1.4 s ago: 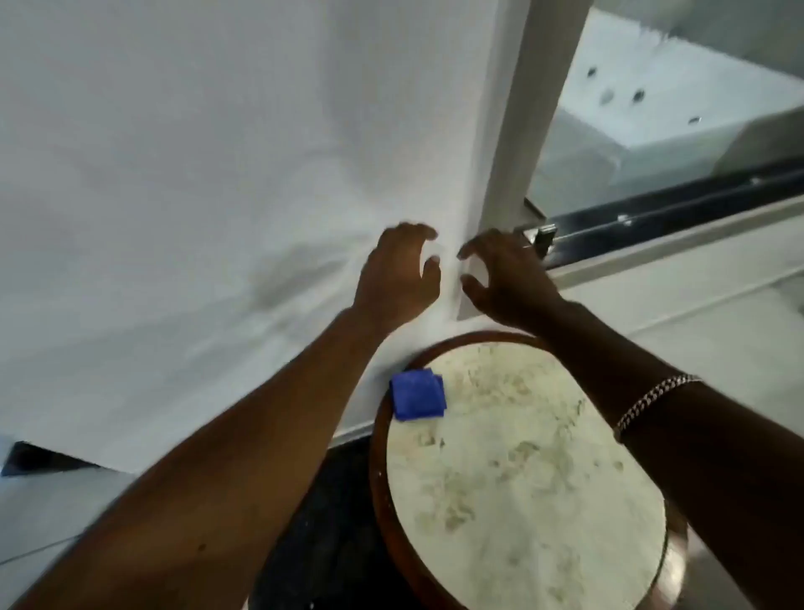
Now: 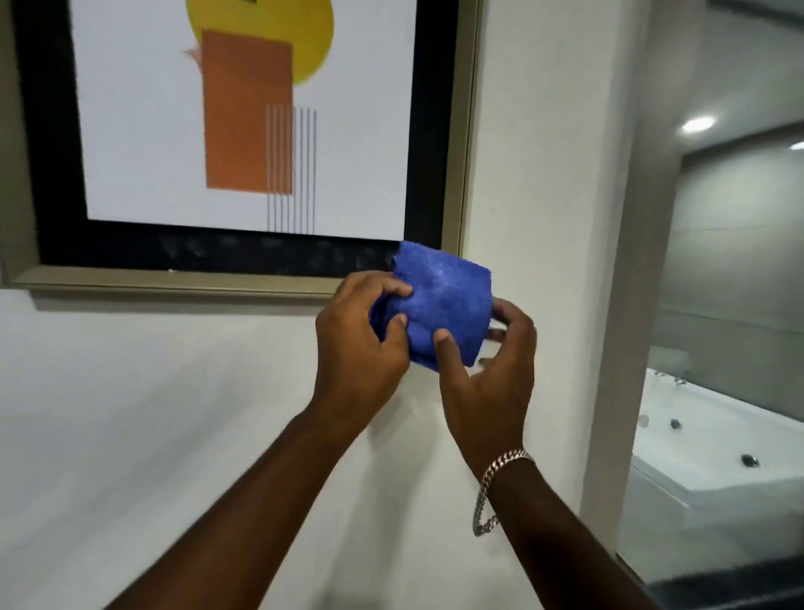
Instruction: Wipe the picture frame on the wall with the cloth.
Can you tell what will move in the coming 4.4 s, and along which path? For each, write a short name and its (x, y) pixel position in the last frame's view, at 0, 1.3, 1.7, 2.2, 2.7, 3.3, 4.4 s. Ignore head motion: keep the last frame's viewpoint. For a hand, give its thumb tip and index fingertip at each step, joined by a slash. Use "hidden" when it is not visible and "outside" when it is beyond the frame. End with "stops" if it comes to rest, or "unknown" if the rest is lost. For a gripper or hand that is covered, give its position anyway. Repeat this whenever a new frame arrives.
blue cloth: (437, 304) (318, 260) (267, 254) (232, 261) (176, 251) (123, 239) (42, 251)
left hand: (395, 317)/(403, 291) (269, 183)/(291, 104) (224, 177)/(246, 92) (198, 174)/(216, 82) (192, 174)/(208, 75) (190, 179)/(202, 75) (186, 166)/(178, 59)
right hand: (445, 332)/(491, 297) (343, 280)/(383, 247) (304, 276)/(344, 244) (278, 285)/(314, 251) (237, 278)/(282, 244) (202, 262)/(246, 235) (149, 276)/(183, 263)

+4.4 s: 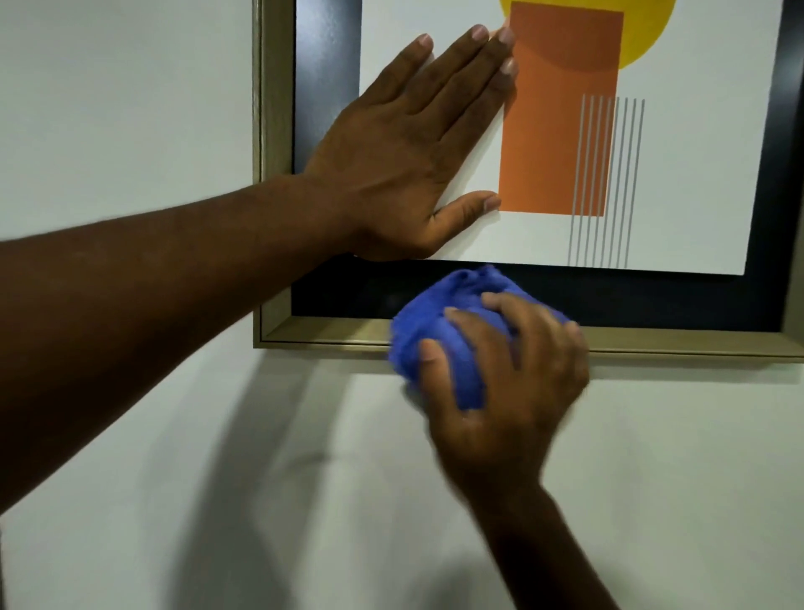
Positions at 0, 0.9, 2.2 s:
blue cloth: (475, 331) (353, 310) (728, 462)
left hand: (498, 189)/(503, 50) (496, 175)/(498, 46) (674, 478)/(701, 466)
right hand: (440, 338)/(460, 317) (291, 313)/(316, 295) (745, 469)/(773, 397)

